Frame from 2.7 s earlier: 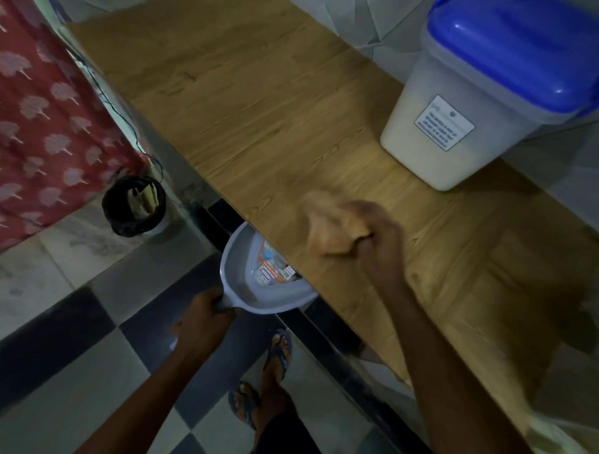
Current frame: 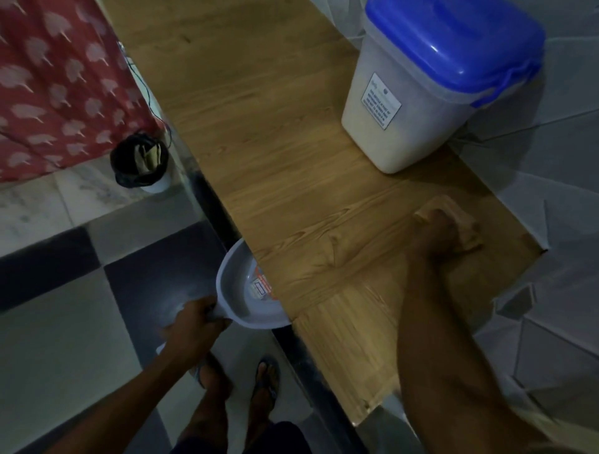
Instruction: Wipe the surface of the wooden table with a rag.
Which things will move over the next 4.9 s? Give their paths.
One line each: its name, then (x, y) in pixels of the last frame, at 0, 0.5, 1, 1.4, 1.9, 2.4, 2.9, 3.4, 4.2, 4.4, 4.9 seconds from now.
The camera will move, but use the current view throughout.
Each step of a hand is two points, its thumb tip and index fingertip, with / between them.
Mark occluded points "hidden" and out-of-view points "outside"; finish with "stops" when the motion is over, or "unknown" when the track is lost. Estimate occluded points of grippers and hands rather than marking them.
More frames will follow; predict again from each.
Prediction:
orange rag: hidden hidden (310, 294) (393, 314) (381, 338) (307, 286) (266, 280) (250, 250) (125, 148) (106, 119) (110, 91)
lavender plastic dustpan: (253, 286) (259, 298) (259, 304) (260, 308) (265, 321) (263, 320) (243, 308) (222, 278) (101, 185) (86, 157) (69, 107)
left hand: (228, 323)/(229, 311) (232, 336)/(233, 324) (233, 342)/(235, 332) (231, 351)/(232, 340) (233, 360)/(236, 350) (231, 357)/(234, 345) (218, 350)/(218, 340) (202, 322)/(202, 309) (77, 224)/(75, 218) (62, 192)/(61, 185) (57, 131)/(57, 133)

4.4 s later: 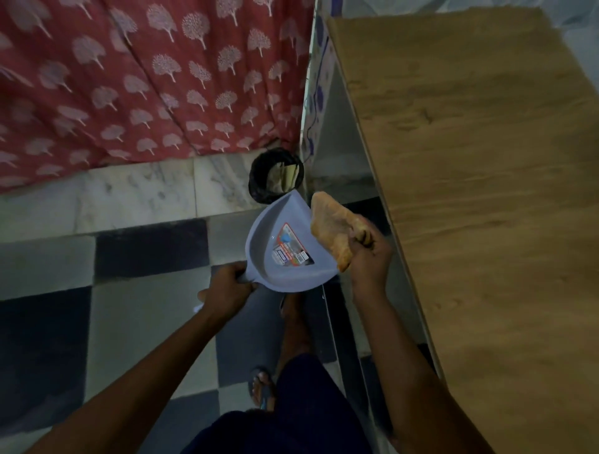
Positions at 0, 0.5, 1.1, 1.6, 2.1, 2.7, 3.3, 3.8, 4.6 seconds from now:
orange rag: (335, 229) (306, 142) (302, 164) (296, 165) (298, 161) (298, 162) (293, 162) (273, 144) (329, 39)
lavender plastic dustpan: (286, 246) (260, 154) (258, 155) (262, 157) (259, 151) (278, 174) stops
left hand: (256, 285)/(256, 274) (244, 173)/(242, 173) (251, 175)/(251, 165) (249, 179)/(251, 168) (249, 164)/(247, 164) (262, 180)/(260, 180) (256, 173)/(252, 171) (268, 136)/(270, 141) (320, 17)/(323, 33)
right hand: (348, 238)/(353, 215) (312, 147)/(313, 136) (308, 164)/(308, 162) (300, 167)/(298, 159) (301, 163)/(304, 158) (304, 165)/(302, 165) (298, 166)/(297, 157) (281, 149)/(275, 143) (351, 26)/(357, 54)

